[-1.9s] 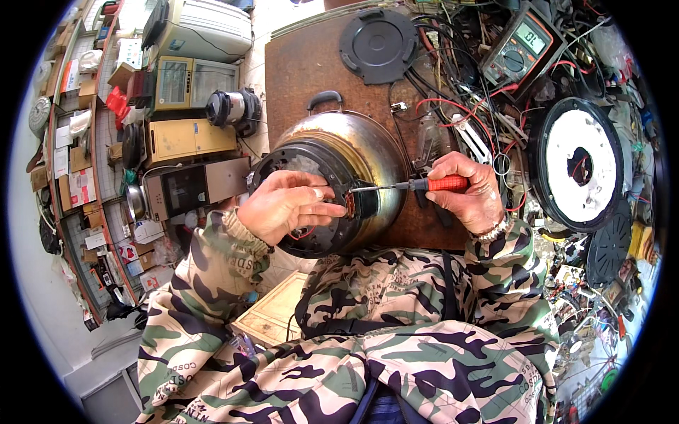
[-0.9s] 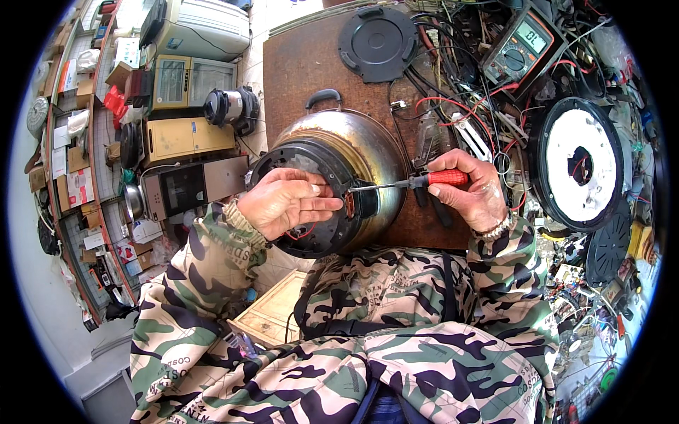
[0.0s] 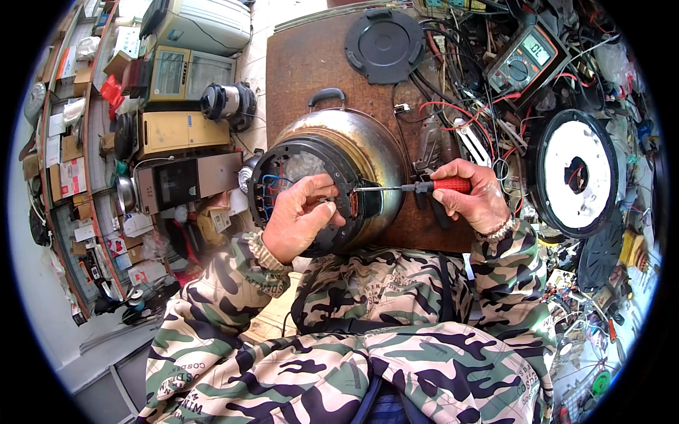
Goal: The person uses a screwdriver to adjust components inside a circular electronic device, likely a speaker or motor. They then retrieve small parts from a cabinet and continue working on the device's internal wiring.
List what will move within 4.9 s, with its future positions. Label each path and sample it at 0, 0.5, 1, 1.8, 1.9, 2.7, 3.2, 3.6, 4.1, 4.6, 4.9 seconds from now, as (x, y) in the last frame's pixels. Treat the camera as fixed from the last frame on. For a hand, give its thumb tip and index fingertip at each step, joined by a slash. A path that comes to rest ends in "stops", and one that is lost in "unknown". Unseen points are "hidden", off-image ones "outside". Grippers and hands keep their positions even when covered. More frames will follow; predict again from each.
steel electric pot with black base: (330, 176) (327, 176) (328, 177) (326, 179) (327, 178) (320, 180) (306, 184) (314, 183) (328, 181) (331, 180) (334, 177)
left hand: (330, 205)/(334, 183) (341, 207)/(332, 177) (345, 205)/(331, 176) (345, 205)/(334, 176) (346, 205)/(334, 176) (351, 204)/(338, 174) (354, 206)/(327, 170) (352, 208)/(332, 174) (337, 190)/(334, 177) (335, 190)/(335, 183) (337, 189)/(334, 183)
right hand: (435, 195)/(434, 181) (434, 197)/(435, 182) (437, 179)/(438, 169) (439, 169)/(438, 174) (439, 169)/(438, 174) (443, 165)/(442, 173) (450, 164)/(450, 172) (447, 167)/(447, 172) (434, 177)/(438, 173) stops

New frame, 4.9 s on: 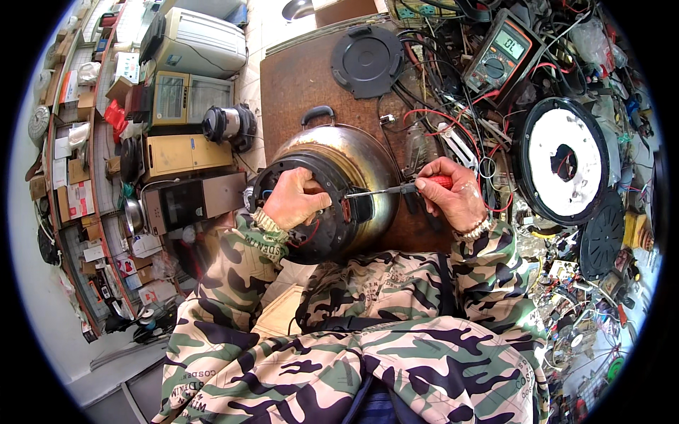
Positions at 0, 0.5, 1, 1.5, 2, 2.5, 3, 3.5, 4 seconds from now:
left hand: (328, 199)/(325, 194) (327, 202)/(324, 194) (326, 201)/(326, 194) (332, 198)/(330, 194) (347, 192)/(341, 181) (338, 193)/(336, 183) (334, 197)/(332, 192) (332, 202)/(327, 199) (330, 201)/(324, 196)

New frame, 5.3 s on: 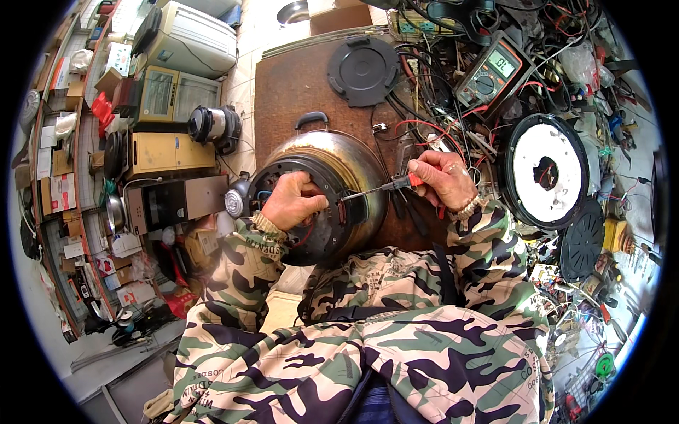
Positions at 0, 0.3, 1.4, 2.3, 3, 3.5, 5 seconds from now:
left hand: (325, 202)/(323, 197) (324, 203)/(323, 196) (324, 203)/(315, 200) (318, 207)/(313, 187) (319, 208)/(310, 183) (321, 207)/(311, 182) (330, 225)/(310, 187)
right hand: (410, 167)/(414, 176) (410, 172)/(414, 178) (407, 177)/(408, 165) (408, 185)/(411, 175) (406, 190)/(409, 182) (406, 189)/(410, 180) (409, 177)/(411, 180)

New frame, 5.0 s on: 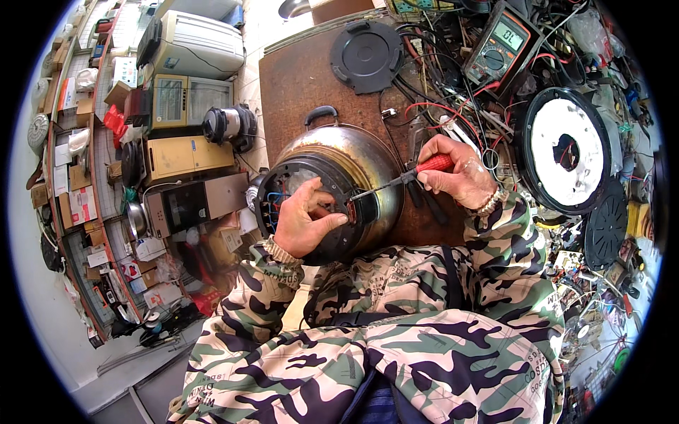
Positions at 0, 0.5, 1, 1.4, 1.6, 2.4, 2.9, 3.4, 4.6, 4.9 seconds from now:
red-handled screwdriver: (404, 178) (405, 180) (406, 180) (405, 181) (406, 178) (404, 181) (405, 180) (419, 185) (413, 217) (411, 218)
left hand: (341, 218)/(320, 181) (343, 219)/(321, 180) (344, 219)/(322, 180) (342, 219)/(320, 181) (344, 220)/(320, 179) (344, 220)/(320, 182) (344, 220)/(322, 182) (340, 215)/(318, 179) (355, 233)/(341, 202) (354, 231)/(341, 200)
right hand: (418, 164)/(422, 167) (417, 168)/(424, 163) (419, 168)/(424, 170) (419, 166)/(424, 167) (421, 160)/(423, 161) (415, 174)/(424, 169) (417, 172)/(426, 172) (437, 177)/(442, 176) (428, 212)/(431, 211) (427, 216)/(432, 207)

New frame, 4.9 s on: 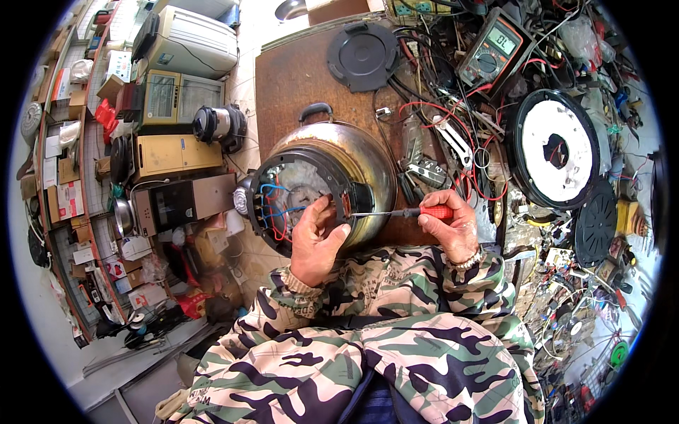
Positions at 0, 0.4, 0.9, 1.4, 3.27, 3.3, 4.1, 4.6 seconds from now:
red-handled screwdriver: (404, 213) (406, 212) (406, 215) (390, 195) (402, 219) (402, 219) (407, 212) (404, 199)
left hand: (347, 227)/(334, 196) (348, 229)/(334, 198) (348, 228)/(336, 198) (337, 208)/(340, 199) (332, 207)/(336, 200) (332, 207)/(336, 200) (337, 206)/(337, 193) (349, 213)/(341, 195)
right hand: (421, 211)/(426, 202) (422, 208)/(426, 204) (423, 212)/(422, 208) (372, 211)/(374, 203) (395, 227)/(415, 222) (395, 228)/(415, 222) (401, 219)/(416, 218) (400, 207)/(419, 202)

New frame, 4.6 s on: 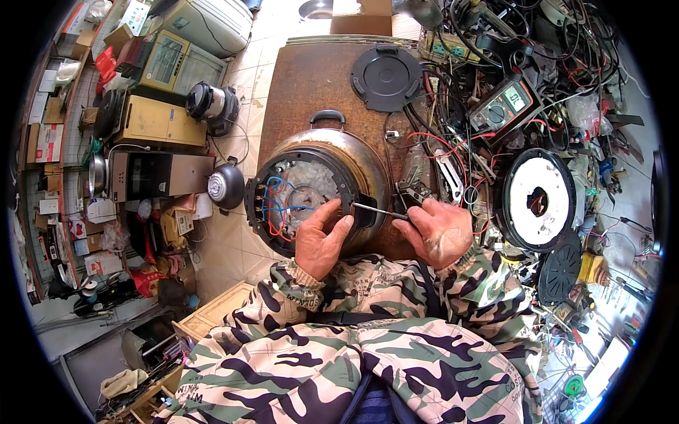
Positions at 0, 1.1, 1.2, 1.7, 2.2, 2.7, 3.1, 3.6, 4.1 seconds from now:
red-handled screwdriver: (405, 217) (396, 234) (396, 232) (399, 226) (395, 223) (394, 226) (407, 220) (372, 211) (376, 214)
right hand: (401, 224)/(418, 223) (388, 241)/(408, 241) (389, 240)/(408, 238) (393, 233)/(413, 234) (392, 230)/(401, 229) (394, 229)/(405, 235) (393, 230)/(403, 229) (356, 211)/(359, 211) (360, 211)/(361, 216)

